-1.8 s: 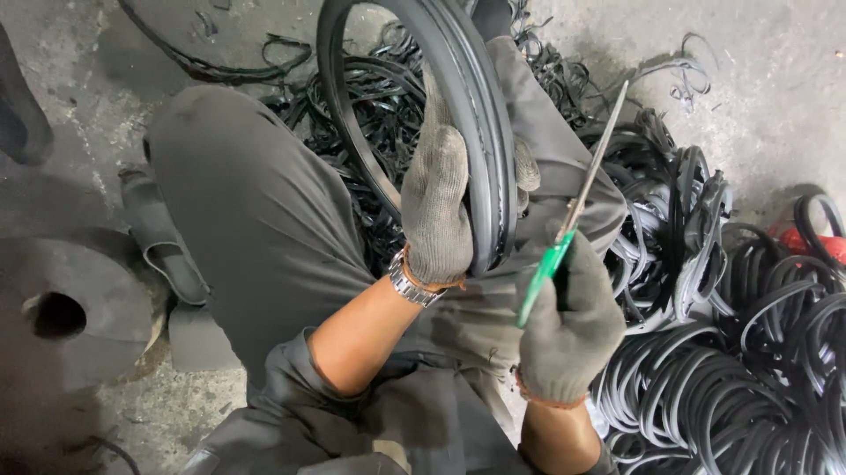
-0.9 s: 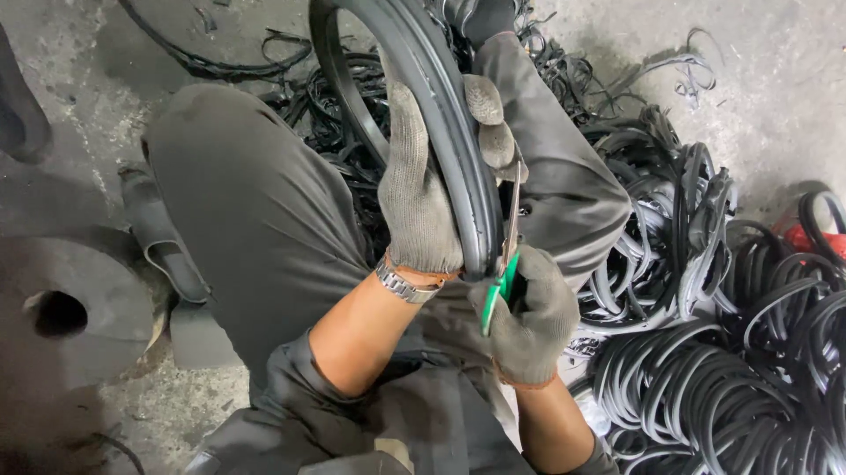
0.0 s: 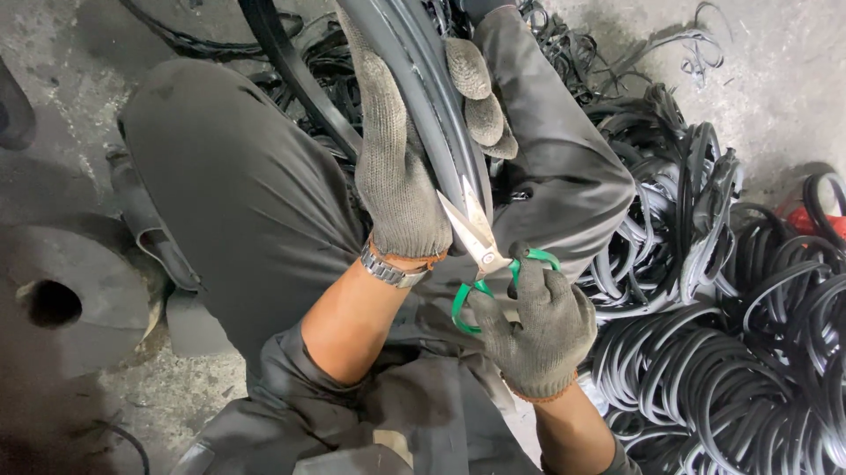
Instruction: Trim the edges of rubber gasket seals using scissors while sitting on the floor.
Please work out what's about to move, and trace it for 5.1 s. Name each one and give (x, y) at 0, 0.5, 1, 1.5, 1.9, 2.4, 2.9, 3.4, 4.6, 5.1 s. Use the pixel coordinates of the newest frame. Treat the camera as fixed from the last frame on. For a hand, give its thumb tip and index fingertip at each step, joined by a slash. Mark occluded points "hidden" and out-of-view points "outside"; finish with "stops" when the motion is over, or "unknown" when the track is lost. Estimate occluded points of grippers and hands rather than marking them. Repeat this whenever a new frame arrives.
green-handled scissors: (488, 259) (492, 255) (529, 263) (503, 262) (500, 258) (500, 256) (499, 254) (500, 247) (496, 237) (600, 207)
black rubber gasket ring: (423, 92) (428, 101) (437, 100) (437, 86) (435, 87) (431, 90) (433, 91) (438, 92) (441, 94) (471, 93)
left hand: (376, 83)/(431, 41) (374, 87)/(414, 49) (376, 85)/(408, 22) (381, 91)/(428, 41) (385, 98)/(444, 68) (386, 100)/(451, 85) (386, 101)/(451, 84) (386, 89)/(446, 53) (398, 101)/(450, 69) (431, 104)/(449, 43)
right hand: (472, 295)/(511, 261) (479, 289)/(521, 250) (528, 293)/(536, 260) (501, 292)/(531, 261) (491, 291)/(532, 258) (488, 286)/(536, 256) (486, 287)/(534, 257) (486, 283)/(535, 251) (483, 276)/(530, 237) (585, 256)/(567, 218)

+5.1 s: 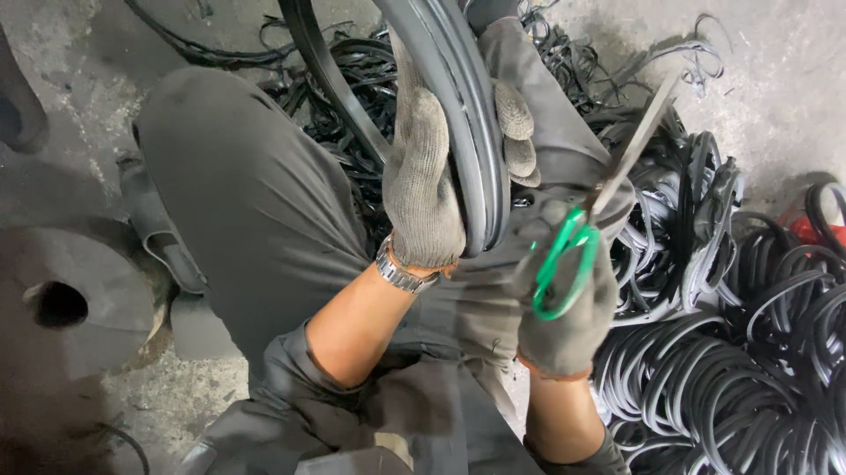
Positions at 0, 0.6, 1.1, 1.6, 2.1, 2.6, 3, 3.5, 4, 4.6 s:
green-handled scissors: (594, 207) (535, 206) (510, 252) (481, 260) (481, 256) (487, 254) (493, 262) (490, 250) (493, 242) (498, 240)
black rubber gasket ring: (463, 99) (448, 107) (408, 93) (405, 89) (398, 95) (402, 97) (408, 95) (414, 95) (409, 92) (421, 87)
left hand: (423, 109)/(440, 51) (371, 81)/(423, 9) (341, 66)/(417, 56) (342, 75)/(442, 84) (335, 81)/(435, 86) (343, 94)/(438, 107) (348, 98)/(443, 106) (357, 102)/(434, 85) (360, 101)/(431, 88) (381, 103)/(448, 81)
right hand: (580, 256)/(561, 219) (481, 256)/(524, 218) (480, 277)/(508, 247) (470, 297)/(509, 260) (468, 290)/(511, 249) (478, 289)/(513, 253) (492, 294)/(517, 260) (482, 284)/(526, 242) (484, 280)/(519, 236) (494, 279)/(531, 235)

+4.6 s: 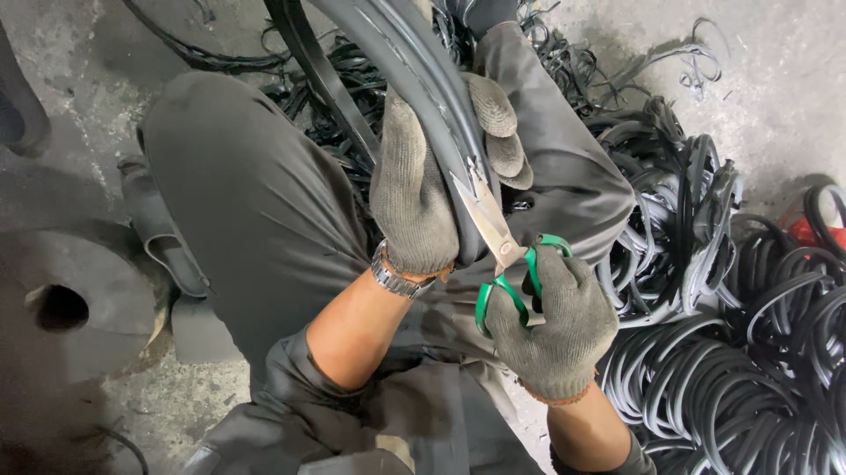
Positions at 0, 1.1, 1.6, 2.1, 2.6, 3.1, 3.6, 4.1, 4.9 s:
green-handled scissors: (505, 248) (605, 191) (563, 233) (516, 238) (498, 261) (498, 255) (503, 255) (495, 257) (499, 251)
black rubber gasket ring: (436, 99) (467, 95) (496, 93) (439, 100) (430, 91) (433, 100) stops
left hand: (397, 113)/(463, 93) (420, 123)/(471, 76) (417, 93)/(482, 45) (379, 84)/(471, 94) (371, 87)/(444, 69) (367, 92)/(442, 82) (362, 89)/(418, 44) (374, 93)/(445, 78) (378, 100)/(447, 78)
right hand: (500, 287)/(538, 244) (589, 230)/(573, 208) (500, 262)/(538, 229) (476, 269)/(509, 235) (489, 295)/(525, 261) (485, 286)/(529, 250) (493, 286)/(528, 257) (484, 294)/(524, 254) (485, 288)/(531, 244)

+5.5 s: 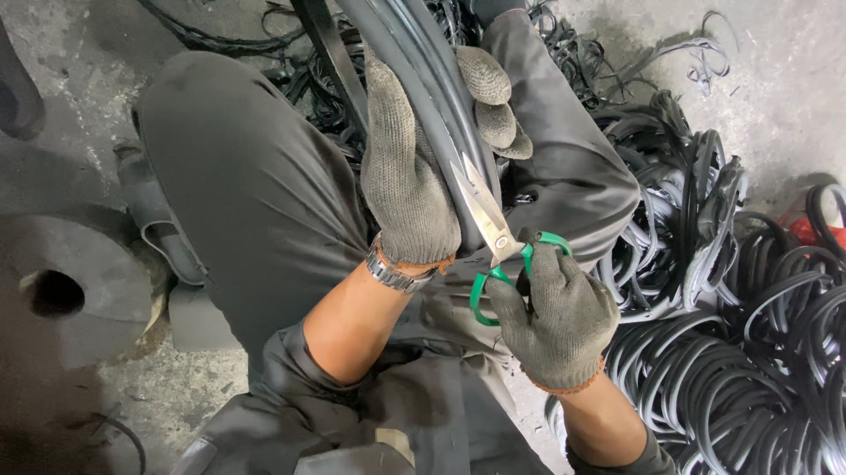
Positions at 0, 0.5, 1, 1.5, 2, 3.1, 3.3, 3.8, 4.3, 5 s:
green-handled scissors: (502, 243) (528, 252) (519, 252) (514, 236) (519, 232) (534, 226) (512, 228) (501, 252) (494, 245) (506, 252)
black rubber gasket ring: (436, 92) (443, 89) (463, 87) (461, 87) (456, 87) (443, 99) (440, 93) (431, 78) (418, 80) (426, 77)
left hand: (376, 96)/(451, 81) (376, 95)/(432, 46) (418, 113)/(456, 53) (423, 123)/(464, 91) (427, 128)/(463, 110) (366, 89)/(429, 25) (387, 101)/(463, 105) (380, 102)/(452, 97) (364, 80)/(442, 69) (377, 104)/(440, 88)
right hand: (486, 281)/(533, 238) (513, 278)/(531, 246) (507, 285)/(548, 244) (495, 274)/(548, 233) (500, 268)/(546, 230) (492, 262)/(517, 231) (486, 260)/(501, 229) (487, 286)/(524, 251) (483, 279)/(528, 239) (503, 283)/(532, 245)

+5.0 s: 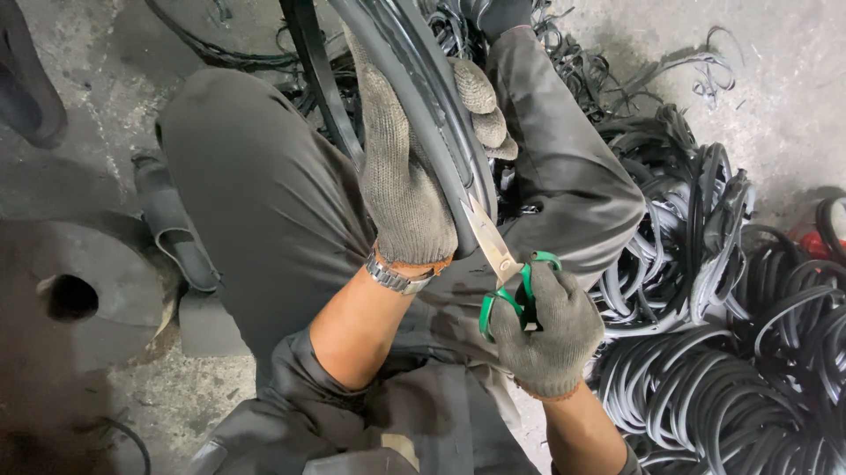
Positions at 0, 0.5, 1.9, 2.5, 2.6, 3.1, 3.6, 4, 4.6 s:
green-handled scissors: (505, 265) (506, 262) (507, 243) (542, 248) (580, 253) (569, 230) (538, 233) (546, 262) (508, 277)
black rubber gasket ring: (428, 99) (431, 101) (454, 101) (466, 103) (470, 102) (497, 108) (468, 116) (431, 106) (439, 104)
left hand: (382, 124)/(442, 109) (380, 112)/(447, 91) (413, 124)/(462, 96) (429, 126)/(458, 87) (433, 129)/(458, 80) (443, 133)/(440, 70) (415, 103)/(427, 35) (369, 99)/(452, 90) (388, 99)/(447, 79)
right hand: (503, 296)/(530, 259) (497, 291)/(535, 252) (497, 282)/(539, 241) (526, 284)/(539, 258) (542, 283)/(550, 254) (506, 259)/(555, 216) (485, 267)/(528, 232) (525, 280)/(542, 255) (505, 307)/(525, 278)

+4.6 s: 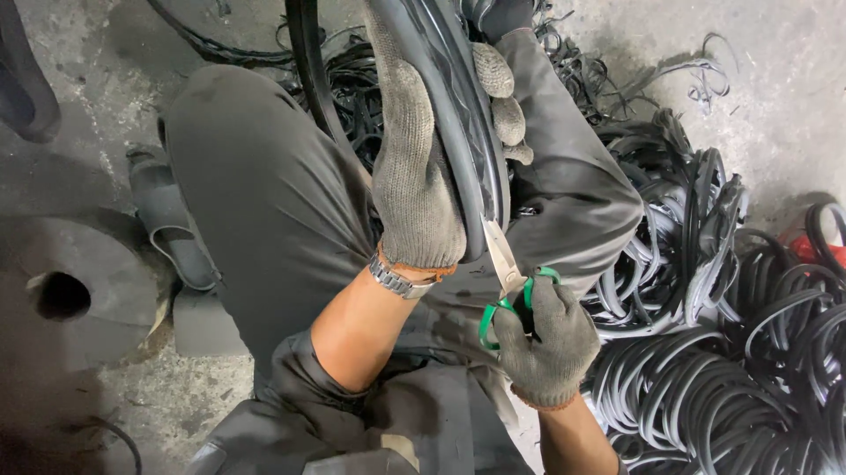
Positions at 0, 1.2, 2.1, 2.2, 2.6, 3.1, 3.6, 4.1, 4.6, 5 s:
green-handled scissors: (510, 277) (516, 265) (513, 248) (511, 250) (501, 248) (513, 249) (522, 255) (519, 252) (524, 245) (527, 239)
black rubber gasket ring: (452, 99) (458, 95) (461, 94) (461, 94) (455, 94) (465, 94) (478, 97) (478, 96) (484, 95) (486, 93)
left hand: (400, 92)/(460, 73) (418, 88)/(473, 76) (418, 92)/(480, 77) (419, 90)/(478, 79) (419, 88)/(483, 93) (425, 94)/(478, 79) (438, 100)/(470, 61) (440, 109)/(436, 28) (450, 108)/(470, 50) (456, 112)/(478, 58)
right hand: (506, 307)/(527, 278) (507, 293)/(537, 271) (509, 284)/(534, 254) (511, 286)/(532, 255) (490, 286)/(535, 248) (499, 284)/(539, 251) (516, 288)/(547, 255) (508, 283)/(545, 256) (511, 280)/(557, 249) (513, 277)/(561, 245)

